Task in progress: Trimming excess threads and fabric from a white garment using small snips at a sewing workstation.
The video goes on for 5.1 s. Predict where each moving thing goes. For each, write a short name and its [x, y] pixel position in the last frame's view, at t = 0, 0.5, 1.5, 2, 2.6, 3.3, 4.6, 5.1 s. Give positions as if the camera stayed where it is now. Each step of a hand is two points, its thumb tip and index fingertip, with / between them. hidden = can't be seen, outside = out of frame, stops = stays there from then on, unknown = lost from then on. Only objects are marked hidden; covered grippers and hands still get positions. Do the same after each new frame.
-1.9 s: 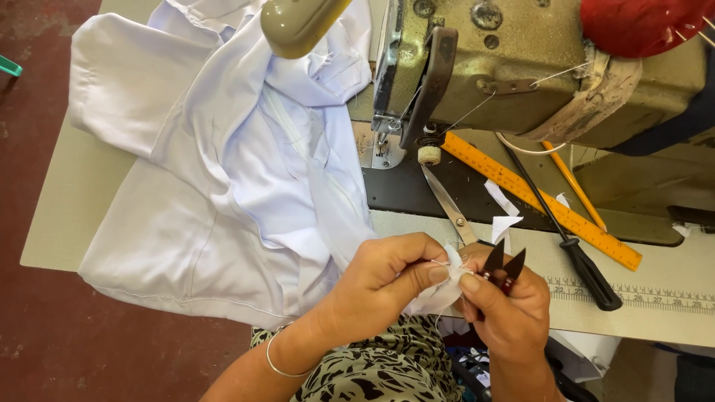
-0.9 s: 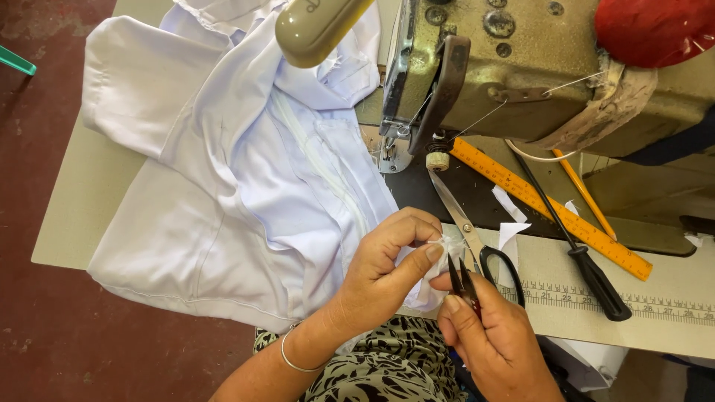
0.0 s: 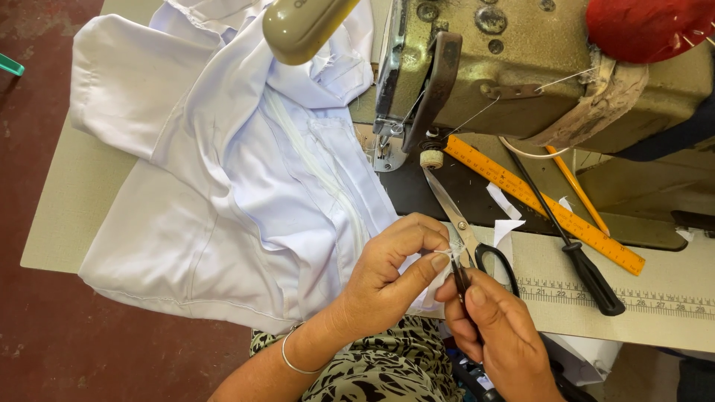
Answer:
small black and red thread snips: [463, 288] [495, 276] [531, 295] [467, 308] [470, 307] [470, 301] [454, 286] [457, 282]
left hand: [443, 255]/[446, 265] [441, 258]/[446, 264] [445, 262]/[443, 267] [442, 261]/[447, 269] [446, 265]/[451, 266] [450, 271]/[453, 272] [425, 248]/[426, 261] [433, 251]/[437, 263]
right hand: [470, 286]/[439, 301] [493, 291]/[469, 266] [552, 308]/[509, 264] [475, 292]/[437, 302] [479, 292]/[440, 300] [473, 292]/[450, 306] [464, 300]/[457, 280] [464, 297]/[461, 281]

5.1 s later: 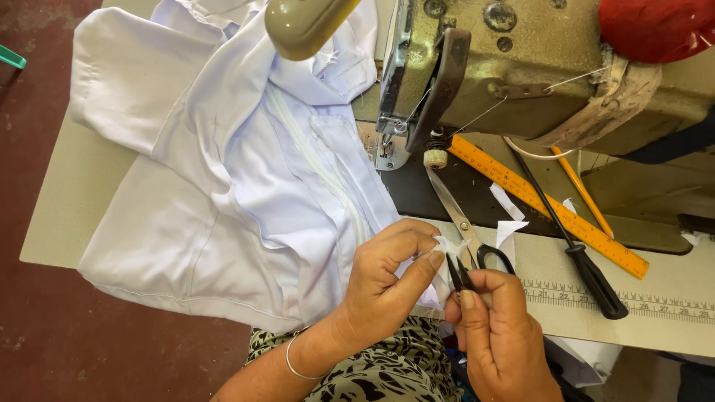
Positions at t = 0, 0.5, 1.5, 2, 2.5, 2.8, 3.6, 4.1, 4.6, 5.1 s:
small black and red thread snips: [461, 283] [468, 291] [500, 282] [493, 247] [461, 280] [465, 281] [461, 275] [463, 274] [502, 285] [500, 268]
left hand: [438, 251]/[442, 264] [443, 268]/[449, 266] [442, 268]/[445, 275] [434, 244]/[435, 252] [433, 247]/[433, 257] [437, 248]/[439, 256] [440, 257]/[445, 260] [447, 266]/[455, 265] [452, 267]/[456, 269] [466, 268]/[456, 263]
right hand: [468, 298]/[464, 281] [482, 294]/[467, 281] [468, 268]/[465, 272] [464, 247]/[457, 234] [455, 294]/[471, 256] [458, 296]/[472, 256] [449, 286]/[475, 231] [453, 287]/[474, 238] [470, 271]/[465, 264] [473, 260]/[469, 263]

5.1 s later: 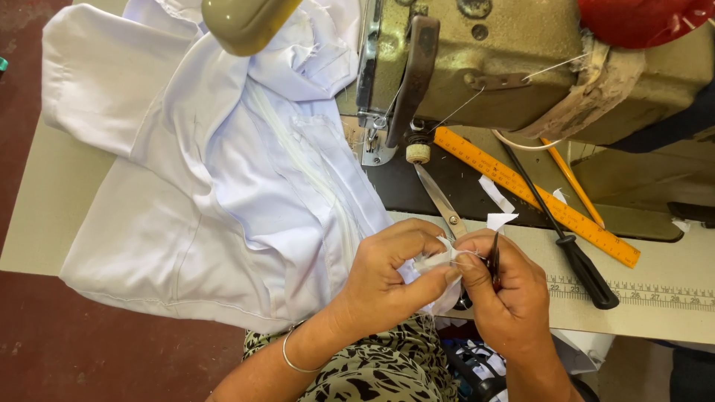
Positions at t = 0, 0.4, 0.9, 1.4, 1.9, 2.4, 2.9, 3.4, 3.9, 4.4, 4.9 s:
small black and red thread snips: [493, 264] [474, 283] [468, 296] [470, 295] [470, 294] [467, 286] [494, 302] [507, 275] [476, 291] stops
left hand: [457, 265]/[447, 260] [435, 251]/[435, 260] [442, 257]/[446, 263] [446, 256]/[448, 264] [446, 257]/[447, 263] [450, 263]/[450, 264] [444, 259]/[448, 262] [454, 266]/[457, 274] [452, 252]/[456, 261] [452, 255]/[458, 260] [453, 258]/[459, 263]
right hand: [465, 256]/[461, 259] [488, 326]/[475, 258] [475, 293]/[466, 236] [476, 294]/[465, 238] [476, 295]/[465, 239] [474, 292]/[464, 241] [470, 325]/[477, 256] [473, 277]/[464, 267] [484, 299]/[495, 230] [484, 301]/[488, 232] [486, 300]/[484, 235]

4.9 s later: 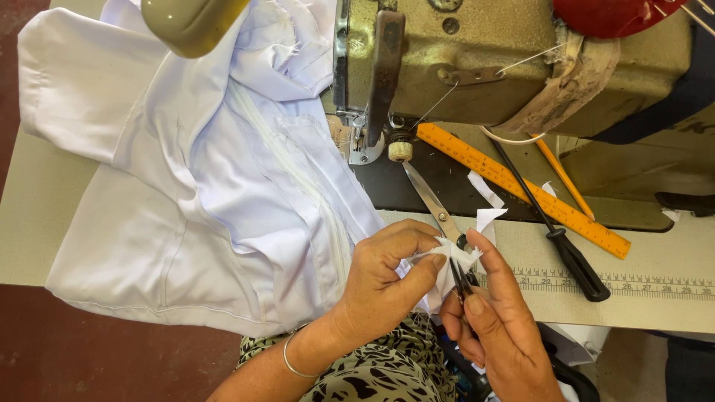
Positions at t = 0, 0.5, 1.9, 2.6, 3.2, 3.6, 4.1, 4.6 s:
small black and red thread snips: [463, 288] [464, 288] [506, 277] [514, 266] [523, 251] [535, 285] [535, 285] hidden
white garment: [217, 182] [217, 182] [215, 181] [222, 180] [225, 181] [214, 190] [198, 201] [190, 203]
left hand: [439, 254]/[445, 259] [440, 255]/[447, 260] [430, 260]/[442, 264] [450, 262]/[452, 265] [450, 280]/[435, 287] [424, 269]/[400, 290] [428, 300]/[385, 325] [396, 284]/[369, 313]
right hand: [474, 296]/[471, 230] [475, 294]/[471, 232] [477, 270]/[470, 265] [480, 268]/[473, 259] [497, 250]/[501, 234] [496, 305]/[501, 288] [450, 291]/[442, 286] [508, 203]/[501, 228]

